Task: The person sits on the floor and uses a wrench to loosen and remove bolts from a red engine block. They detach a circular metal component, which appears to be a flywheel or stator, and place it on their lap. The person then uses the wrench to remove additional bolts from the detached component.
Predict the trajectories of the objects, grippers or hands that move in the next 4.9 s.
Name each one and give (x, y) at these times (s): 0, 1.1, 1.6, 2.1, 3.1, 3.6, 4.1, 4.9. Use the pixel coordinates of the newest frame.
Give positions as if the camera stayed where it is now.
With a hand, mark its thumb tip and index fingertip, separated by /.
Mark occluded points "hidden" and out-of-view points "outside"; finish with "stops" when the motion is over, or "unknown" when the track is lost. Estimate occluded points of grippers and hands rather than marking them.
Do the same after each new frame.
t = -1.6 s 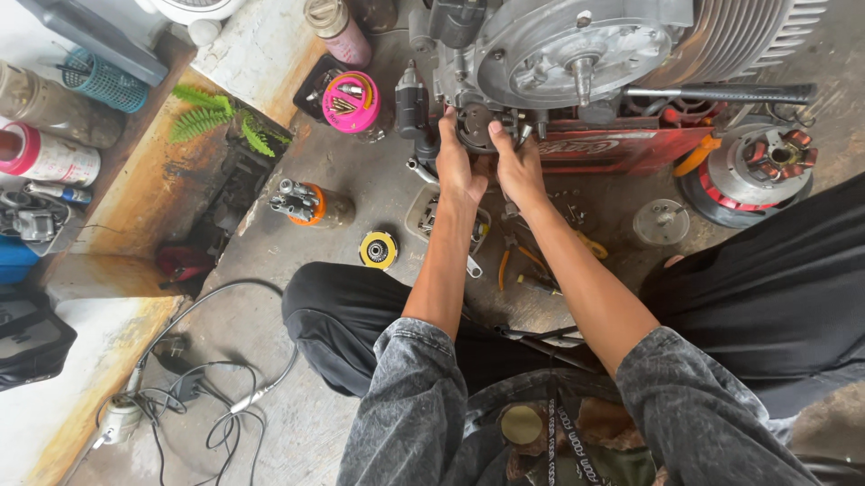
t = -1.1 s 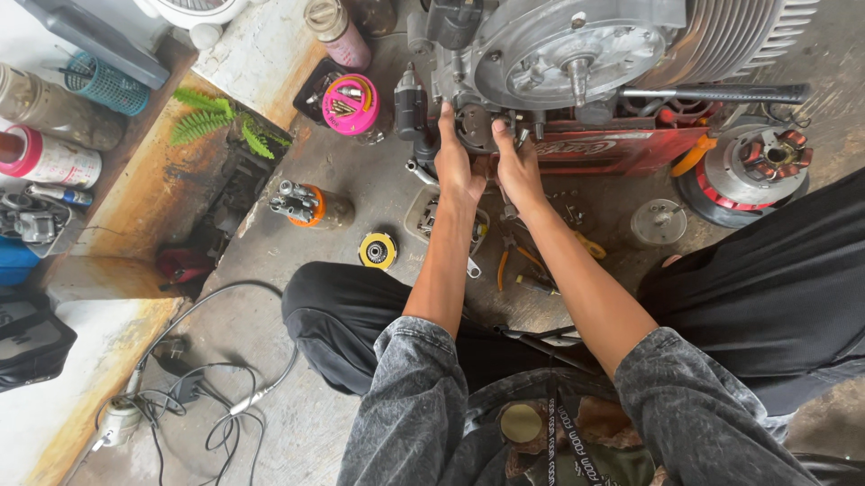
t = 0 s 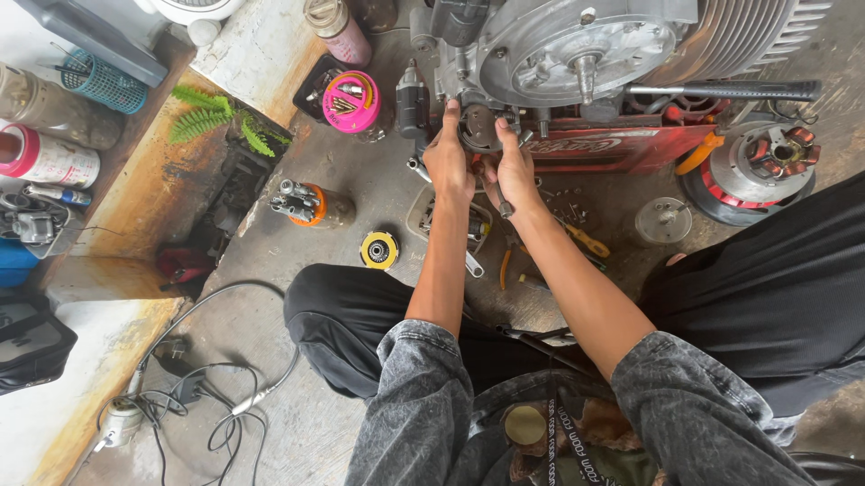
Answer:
grey metal gear selector with round notched plate: (482, 128) (483, 132) (484, 134) (484, 137) (487, 145) (488, 175) (531, 194) (637, 205)
Y-shaped three-way socket wrench: (496, 189) (495, 195) (499, 199) (498, 201) (507, 206) (521, 216) (566, 219) (676, 188)
left hand: (456, 102)/(464, 117) (458, 104)/(472, 120) (458, 104)/(467, 117) (460, 104)/(468, 116) (455, 105)/(471, 117) (424, 151)/(468, 139) (459, 156)/(492, 151) (570, 215)/(575, 213)
right hand: (497, 120)/(490, 136) (502, 124)/(487, 141) (503, 129)/(487, 147) (501, 129)/(483, 143) (507, 140)/(498, 176) (500, 157)/(498, 174) (519, 172)/(515, 175) (631, 174)/(644, 186)

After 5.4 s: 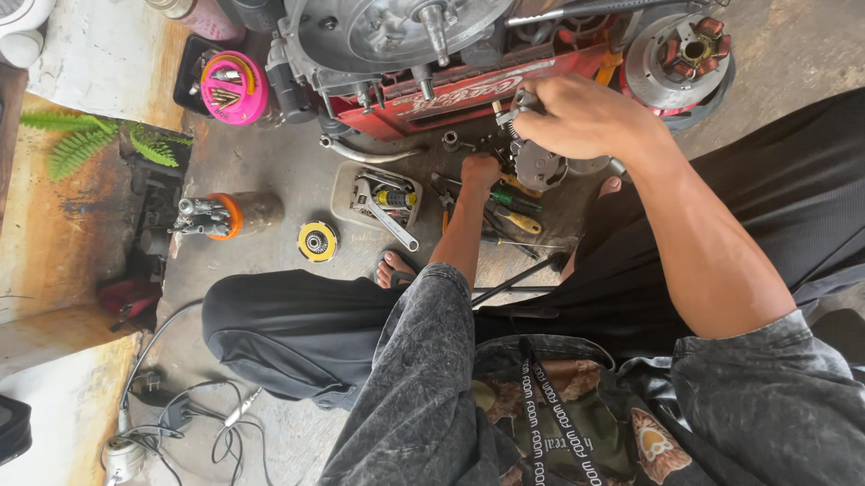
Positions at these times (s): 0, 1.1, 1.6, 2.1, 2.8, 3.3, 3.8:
grey metal gear selector with round notched plate: (532, 155) (503, 150) (617, 161) outside outside (581, 196) (454, 166)
Y-shaped three-way socket wrench: (570, 132) (564, 137) (723, 200) outside outside (720, 225) (548, 184)
left hand: (493, 167)/(492, 171) (445, 126)/(491, 132) (604, 169)/(600, 101) outside (829, 286)/(835, 169) (579, 229)/(557, 129) (471, 210)/(424, 137)
right hand: (526, 121)/(551, 125) (499, 123)/(520, 129) (647, 133)/(643, 76) outside outside (642, 164)/(621, 84) (474, 147)/(473, 114)

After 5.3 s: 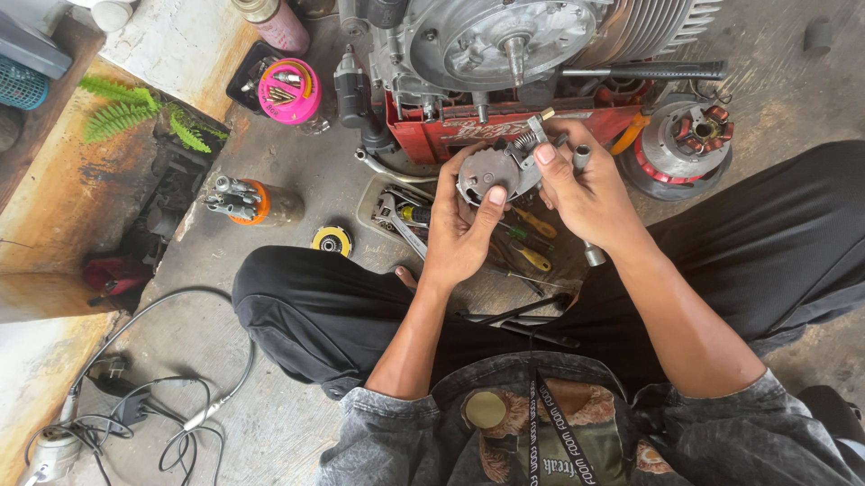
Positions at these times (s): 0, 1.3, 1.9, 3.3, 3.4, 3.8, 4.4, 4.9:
grey metal gear selector with round notched plate: (499, 170) (495, 169) (496, 174) (494, 173) (495, 174) (499, 189) (495, 208) (495, 214)
Y-shaped three-way socket wrench: (584, 196) (578, 203) (580, 207) stops
left hand: (498, 185)/(481, 139) (494, 194)/(452, 133) (496, 202)/(459, 140) (508, 197)/(453, 138) (509, 196)/(454, 142) (443, 216)/(459, 141) (428, 181)/(478, 157) (460, 193)/(474, 171)
right hand: (545, 148)/(528, 138) (536, 171)/(524, 148) (521, 198)/(525, 143) (513, 199)/(529, 154) (511, 199)/(528, 151) (513, 209)/(525, 153) (516, 223)/(512, 169) (509, 229)/(498, 171)

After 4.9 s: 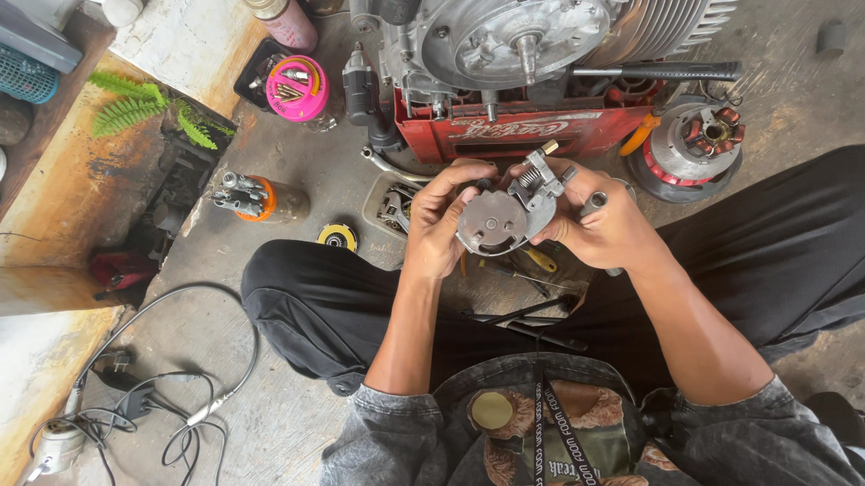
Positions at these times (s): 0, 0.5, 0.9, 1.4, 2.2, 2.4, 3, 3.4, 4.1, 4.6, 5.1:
grey metal gear selector with round notched plate: (507, 213) (512, 211) (515, 212) (522, 222) (524, 229) (521, 229) (507, 188) (443, 180) (353, 184) (331, 186) (296, 201)
Y-shaped three-way socket wrench: (589, 211) (589, 209) (591, 206) (594, 211) (597, 213) (594, 213) (594, 201) (630, 179) (489, 221) (408, 194) (405, 193)
left hand: (472, 192)/(486, 170) (473, 193)/(491, 167) (474, 192)/(487, 165) (485, 200)/(498, 176) (488, 210)/(500, 180) (487, 206)/(496, 185) (501, 207)/(488, 139) (430, 183)/(420, 143) (316, 188)/(324, 162) (299, 192)/(316, 169) (265, 208)/(292, 180)
right hand: (521, 229)/(511, 170) (525, 228)/(514, 169) (530, 223)/(517, 163) (547, 226)/(529, 172) (551, 235)/(534, 182) (547, 235)/(533, 183) (540, 211)/(540, 146) (660, 121)/(628, 89) (474, 216)/(487, 231) (420, 196)/(417, 194) (429, 199)/(426, 204)

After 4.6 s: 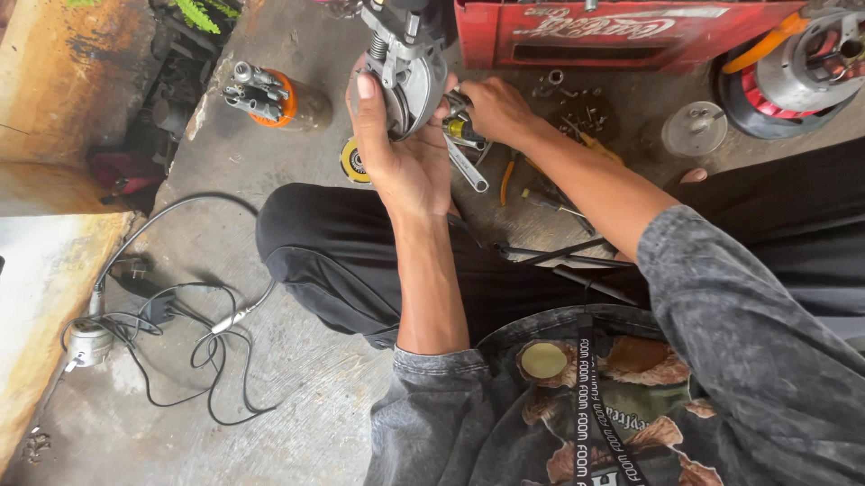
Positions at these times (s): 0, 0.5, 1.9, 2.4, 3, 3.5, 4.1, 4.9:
grey metal gear selector with round notched plate: (406, 78) (362, 97) (337, 91) (374, 101) (497, 89) (520, 70) (535, 63) (551, 82)
small silver combination wrench: hidden hidden hidden hidden (600, 40) (663, 80) (631, 78) (646, 90)
left hand: (366, 84)/(383, 52) (323, 103)/(353, 65) (296, 97)/(321, 73) (341, 105)/(347, 86) (487, 77)/(471, 65) (505, 61)/(491, 38) (548, 56)/(504, 52) (549, 69)/(509, 84)
right hand: (474, 106)/(470, 103) (478, 111)/(475, 117) (423, 137)/(426, 132) (398, 144)/(397, 126) (633, 63)/(636, 55) (660, 98)/(632, 86) (651, 106)/(624, 104) (652, 96)/(629, 101)

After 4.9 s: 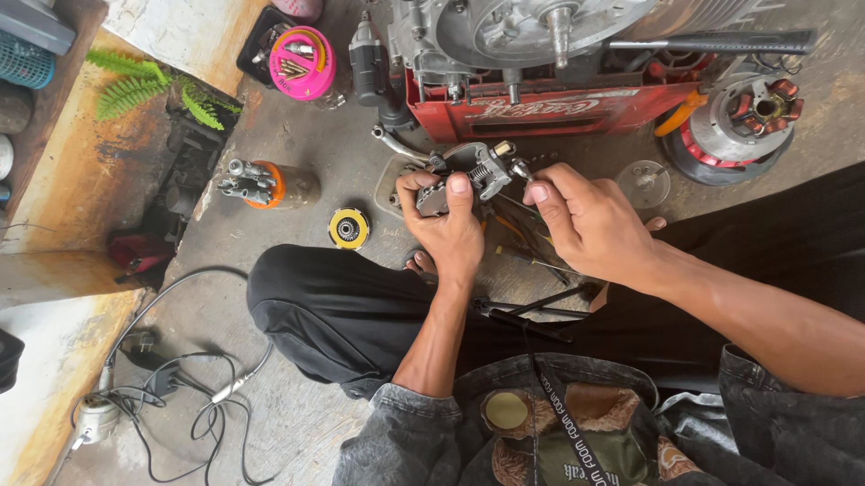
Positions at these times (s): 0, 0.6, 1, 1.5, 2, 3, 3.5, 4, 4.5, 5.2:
grey metal gear selector with round notched plate: (464, 182) (487, 192) (494, 196) (463, 175) (457, 175) (488, 190) (465, 174) (487, 188) (477, 174) (488, 184)
small silver combination wrench: (538, 185) (570, 182) (584, 138) (561, 168) (552, 169) (577, 132) (554, 166) (578, 132) (566, 158) (588, 124)
left hand: (457, 175)/(432, 184) (461, 163)/(492, 177) (485, 176)/(483, 193) (454, 161)/(441, 178) (449, 164)/(431, 179) (494, 180)/(471, 177) (455, 161)/(447, 178) (486, 175)/(470, 177) (481, 165)/(451, 174) (494, 172)/(468, 177)
right hand: (541, 191)/(529, 192) (559, 188)/(543, 170) (595, 134)/(585, 118) (559, 177)/(558, 167) (558, 177)/(555, 169) (588, 130)/(579, 72) (562, 177)/(571, 180) (590, 127)/(583, 74) (567, 160)/(576, 151) (602, 112)/(606, 62)

